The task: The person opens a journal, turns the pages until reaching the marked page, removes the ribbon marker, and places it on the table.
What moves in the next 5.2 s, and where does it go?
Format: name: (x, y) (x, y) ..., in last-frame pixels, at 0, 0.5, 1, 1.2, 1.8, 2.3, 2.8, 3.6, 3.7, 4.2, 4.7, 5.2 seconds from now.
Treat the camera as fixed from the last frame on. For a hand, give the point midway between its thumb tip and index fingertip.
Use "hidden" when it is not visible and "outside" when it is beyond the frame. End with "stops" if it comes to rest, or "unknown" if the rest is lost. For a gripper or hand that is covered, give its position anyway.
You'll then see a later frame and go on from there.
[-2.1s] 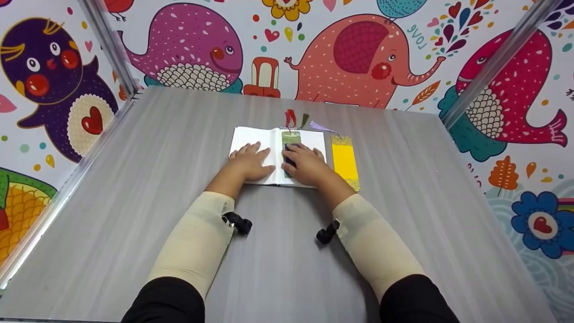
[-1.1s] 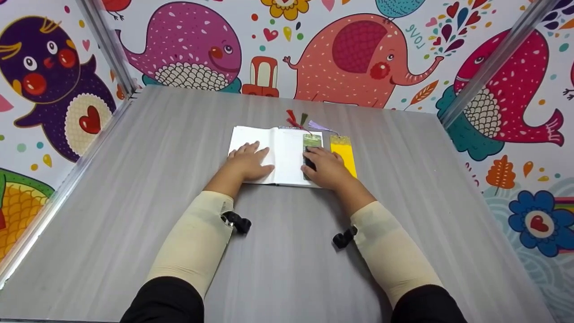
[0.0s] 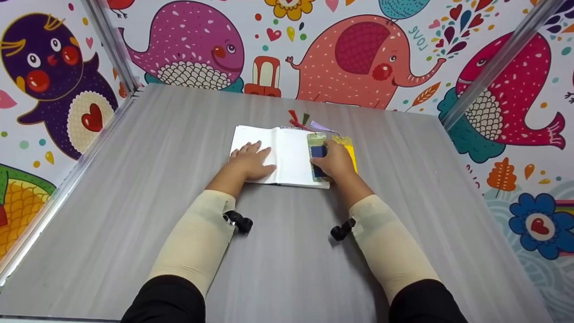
navy bookmark with green border: (318, 157) (323, 159) (340, 155) (349, 155) (370, 161) (366, 164) stops
right hand: (317, 154) (331, 152) (350, 148) (360, 149) (379, 157) (376, 158) (355, 150) (321, 155) (315, 155) (300, 169) (299, 173) (304, 175)

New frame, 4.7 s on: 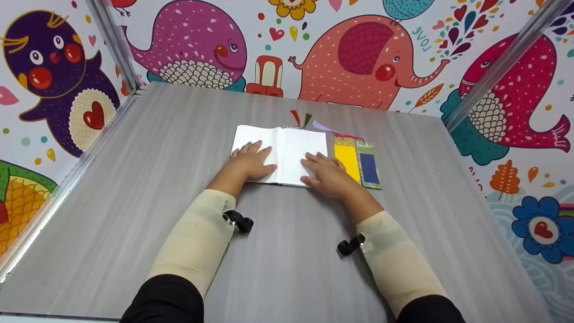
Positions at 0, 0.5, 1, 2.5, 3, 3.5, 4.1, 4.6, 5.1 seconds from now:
left hand: (273, 160) (273, 159) (273, 159) (287, 156) (288, 146) (286, 144) (281, 143) (275, 151) (273, 158)
right hand: (300, 173) (306, 175) (306, 176) (309, 155) (309, 161) (309, 168) (309, 168) unknown

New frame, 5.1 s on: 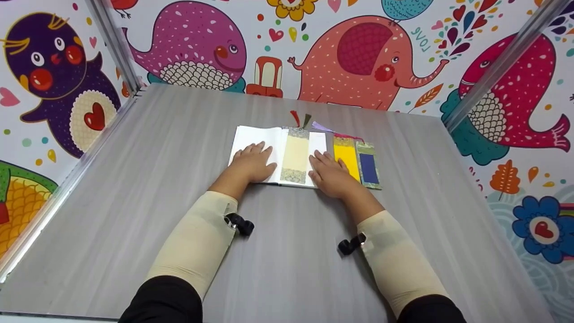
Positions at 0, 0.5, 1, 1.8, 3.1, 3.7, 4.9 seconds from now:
cream bookmark with green tassel: (295, 156) (295, 156) (294, 151) (311, 156) (315, 161) (336, 153) (391, 166)
right hand: (308, 169) (299, 163) (283, 165) (303, 171) (328, 159) (349, 149) (403, 163)

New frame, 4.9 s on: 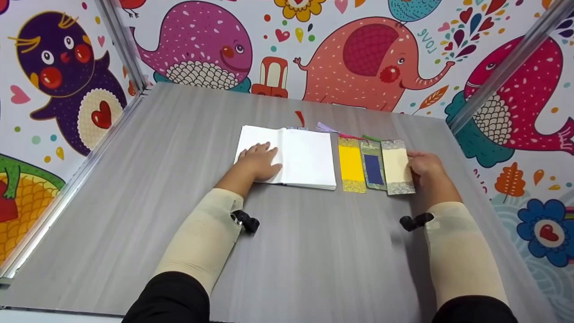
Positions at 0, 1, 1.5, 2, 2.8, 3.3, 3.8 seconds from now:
right hand: (407, 164) (402, 163) (382, 158) (358, 151) (315, 166) (310, 176) (312, 180)

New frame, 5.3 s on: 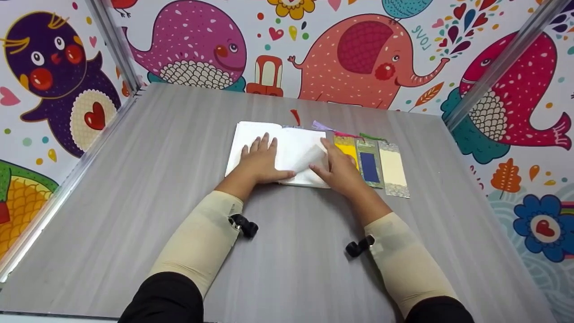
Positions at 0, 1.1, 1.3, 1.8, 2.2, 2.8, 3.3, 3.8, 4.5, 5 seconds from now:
left hand: (284, 159) (284, 143) (283, 142) (280, 140) (278, 147) (277, 156) (279, 159) (283, 164) unknown

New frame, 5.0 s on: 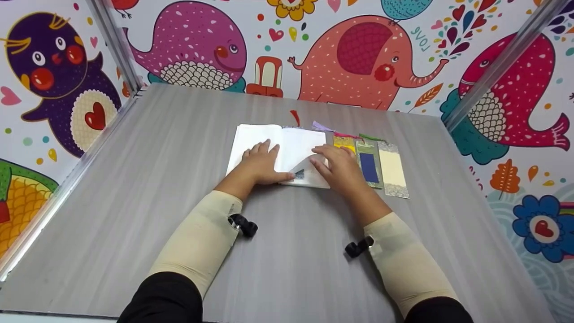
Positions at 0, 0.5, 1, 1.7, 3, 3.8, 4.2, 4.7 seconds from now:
pale green bookmark with red tassel: (299, 174) (299, 174) (299, 174) (299, 174) (299, 174) (299, 174) (283, 153) (288, 155)
left hand: (285, 163) (287, 153) (286, 147) (283, 143) (277, 159) stops

